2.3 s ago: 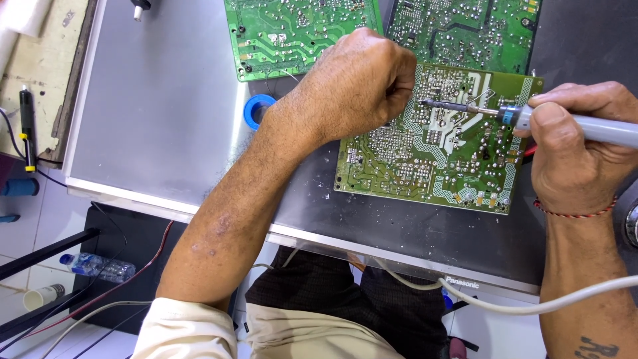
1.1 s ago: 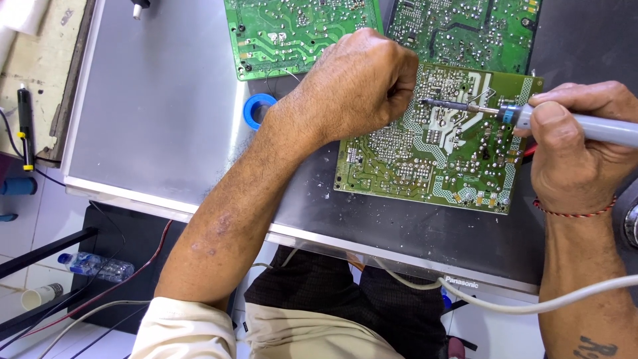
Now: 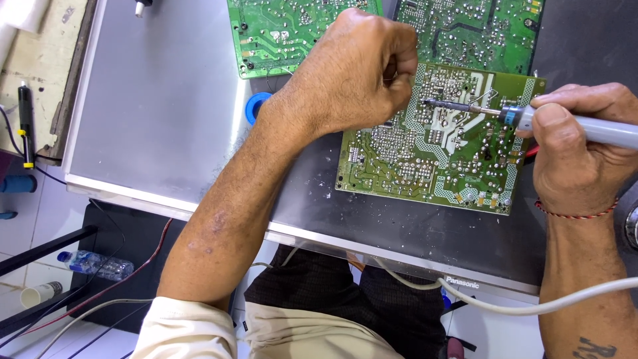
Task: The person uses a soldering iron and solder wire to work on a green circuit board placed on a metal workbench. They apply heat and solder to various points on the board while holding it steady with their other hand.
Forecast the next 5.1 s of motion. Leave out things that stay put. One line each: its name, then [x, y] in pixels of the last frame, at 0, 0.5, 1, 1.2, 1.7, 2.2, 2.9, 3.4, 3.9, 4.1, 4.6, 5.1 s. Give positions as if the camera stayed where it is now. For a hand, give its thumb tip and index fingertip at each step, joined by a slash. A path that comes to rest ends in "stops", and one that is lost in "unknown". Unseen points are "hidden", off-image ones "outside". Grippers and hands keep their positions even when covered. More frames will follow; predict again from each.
grey soldering iron: [527, 118] [531, 117] [537, 112] [543, 109] [546, 101] [537, 100] stops
thin solder wire: [415, 82] [416, 85] [418, 82] [422, 76] [429, 67] [429, 72] stops
left hand: [388, 81]/[397, 90] [389, 86]/[395, 96] [387, 82]/[392, 94] [389, 76]/[403, 87] [400, 62]/[402, 78] [412, 66]/[407, 76] [408, 68]/[405, 80] [409, 67]/[406, 80] stops
right hand: [549, 109]/[549, 109] [550, 108]/[552, 106] [561, 103]/[561, 100] [565, 99]/[561, 99] [573, 85]/[570, 92] [561, 80]/[560, 92] stops

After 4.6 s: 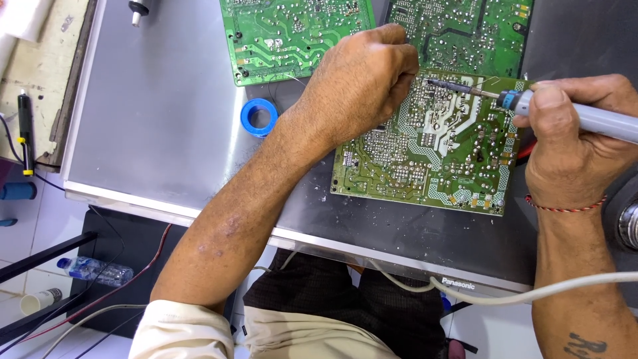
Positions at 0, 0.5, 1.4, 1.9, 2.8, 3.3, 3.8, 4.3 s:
left hand: [404, 72]/[401, 81] [403, 72]/[402, 81] [410, 71]/[408, 77] [402, 72]/[405, 84] [386, 72]/[400, 75] [386, 73]/[398, 80] [385, 77]/[395, 85] [391, 80]/[398, 90]

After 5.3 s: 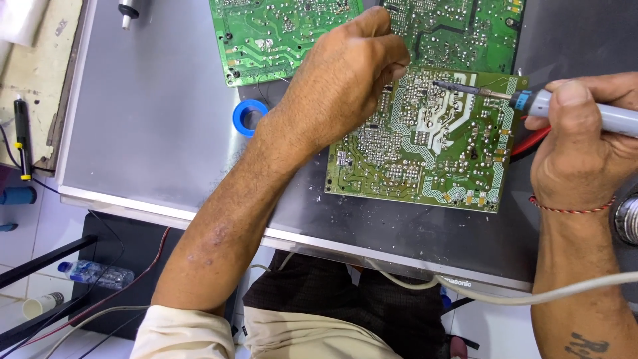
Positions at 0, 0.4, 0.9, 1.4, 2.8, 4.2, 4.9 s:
grey soldering iron: [539, 104] [532, 101] [520, 101] [520, 100] [521, 97] [529, 85] [528, 88]
left hand: [390, 62]/[392, 72] [405, 70]/[397, 72] [402, 70]/[393, 74] [402, 70]/[395, 73] [401, 71]/[392, 72] [407, 65]/[390, 71] [407, 65]/[391, 71]
right hand: [570, 88]/[562, 91] [558, 87]/[553, 92] [544, 84]/[541, 89] [546, 85]/[542, 88] [547, 79]/[544, 84] [560, 64]/[559, 70] [564, 69]/[568, 71]

